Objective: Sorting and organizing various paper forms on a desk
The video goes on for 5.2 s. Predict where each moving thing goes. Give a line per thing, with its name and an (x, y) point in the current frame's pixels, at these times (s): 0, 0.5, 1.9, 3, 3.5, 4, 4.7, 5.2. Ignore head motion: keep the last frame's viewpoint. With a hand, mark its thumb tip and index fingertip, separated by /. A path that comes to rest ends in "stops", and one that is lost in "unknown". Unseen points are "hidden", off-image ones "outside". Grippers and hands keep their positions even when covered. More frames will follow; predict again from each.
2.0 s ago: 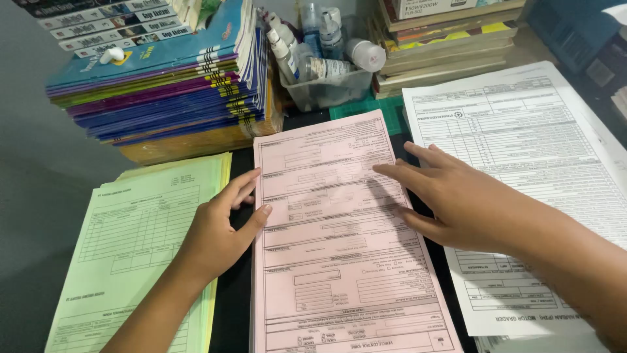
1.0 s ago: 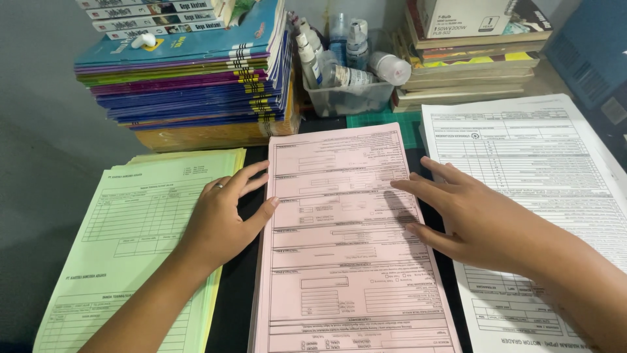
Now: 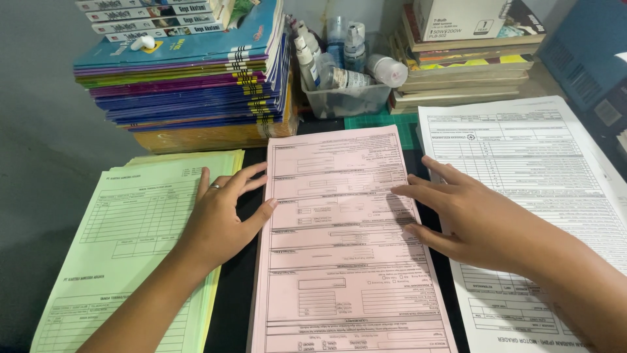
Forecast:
left hand: (275, 203)/(267, 165) (275, 203)/(267, 164) (241, 222)/(266, 175) (256, 293)/(286, 203) (263, 221)/(263, 169) (284, 227)/(279, 176) (290, 238)/(278, 179) (289, 237)/(278, 178)
right hand: (408, 234)/(390, 194) (409, 230)/(395, 189) (410, 225)/(396, 186) (418, 245)/(393, 203) (413, 239)/(393, 200) (412, 239)/(393, 205) (411, 236)/(392, 194) (405, 236)/(393, 192)

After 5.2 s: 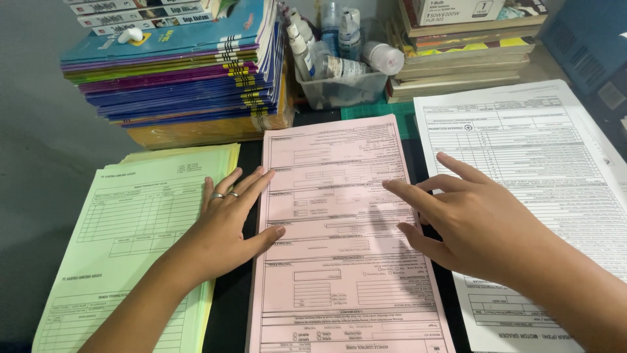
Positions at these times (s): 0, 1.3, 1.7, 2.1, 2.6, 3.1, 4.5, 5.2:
right hand: (400, 229)/(388, 184) (401, 237)/(385, 192) (402, 235)/(386, 193) (404, 234)/(386, 193) (404, 237)/(388, 200) (409, 232)/(398, 204) (430, 212)/(413, 184) (421, 217)/(415, 190)

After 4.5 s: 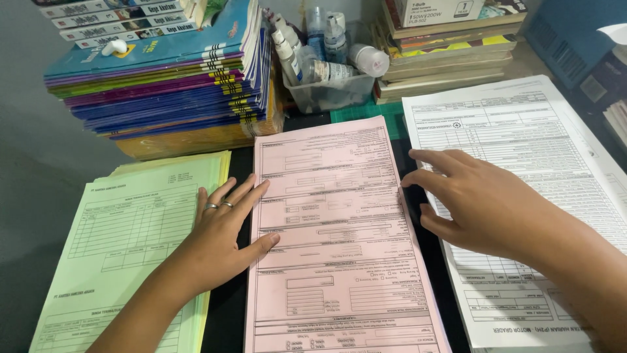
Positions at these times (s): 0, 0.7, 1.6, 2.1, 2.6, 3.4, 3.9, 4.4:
right hand: (420, 213)/(402, 186) (412, 218)/(404, 192) (412, 220)/(405, 190) stops

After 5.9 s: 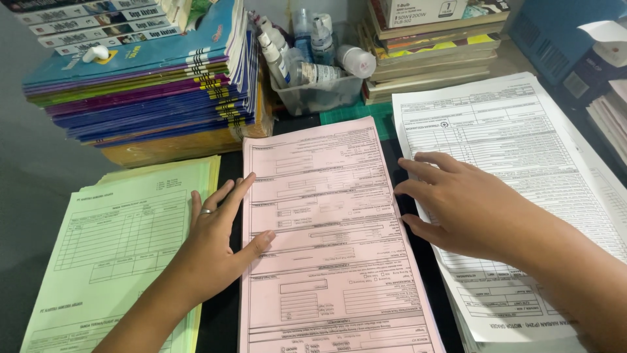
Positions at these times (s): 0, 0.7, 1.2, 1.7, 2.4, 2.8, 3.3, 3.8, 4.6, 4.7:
left hand: (271, 237)/(255, 177) (274, 247)/(263, 180) (275, 262)/(281, 206) (278, 270)/(288, 222) (277, 258)/(285, 226) (278, 257)/(288, 227) (276, 258)/(285, 227) stops
right hand: (402, 223)/(398, 193) (404, 224)/(398, 194) (403, 224)/(398, 195) (409, 207)/(399, 194) (385, 222)/(358, 182) (364, 239)/(336, 183) (359, 241)/(337, 177) (365, 240)/(343, 184) (371, 241)/(340, 174) (367, 241)/(340, 180)

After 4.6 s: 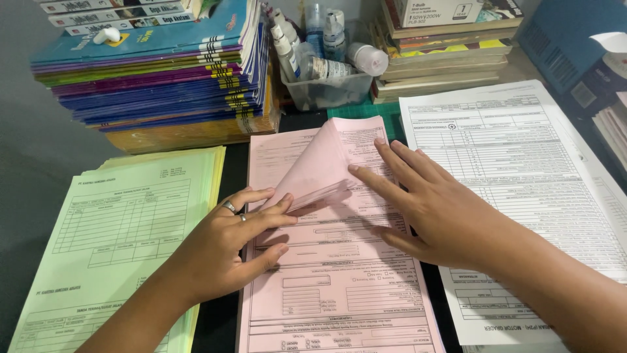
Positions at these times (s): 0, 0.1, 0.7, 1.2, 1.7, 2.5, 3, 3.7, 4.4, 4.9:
left hand: (283, 252)/(294, 221) (284, 253)/(294, 220) (282, 252)/(295, 220) (277, 244)/(287, 217) (268, 229)/(266, 189) (278, 230)/(264, 183) (287, 254)/(272, 178) (296, 244)/(264, 172) (267, 216)/(259, 164) (227, 217)/(243, 166)
right hand: (377, 237)/(350, 168) (372, 237)/(349, 174) (373, 238)/(356, 189) (375, 241)/(361, 190) (378, 236)/(366, 182) (378, 232)/(372, 170) (384, 237)/(372, 173) (387, 234)/(378, 168) (405, 220)/(397, 178) (409, 220)/(403, 182)

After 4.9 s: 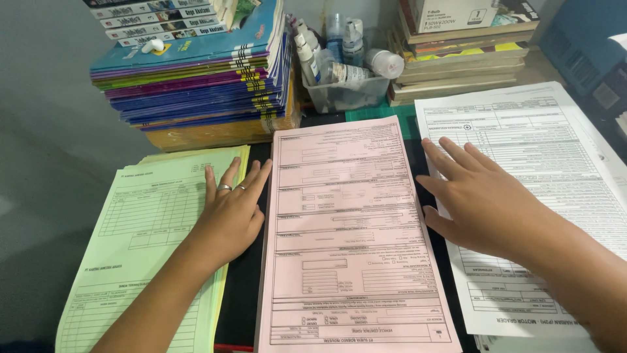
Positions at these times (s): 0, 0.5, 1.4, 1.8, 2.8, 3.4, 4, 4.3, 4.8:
white form with flower emblem: hidden hidden outside outside outside outside outside outside (563, 191)
left hand: (253, 208)/(269, 162) (257, 212)/(280, 172) (397, 208)/(420, 134) (432, 208)/(531, 129) (486, 161)/(514, 69) (433, 193)/(507, 100) outside outside (481, 131)/(487, 140)
right hand: (425, 214)/(418, 178) (417, 216)/(417, 189) (610, 330)/(621, 193) outside (614, 325)/outside outside outside outside (626, 274)/outside

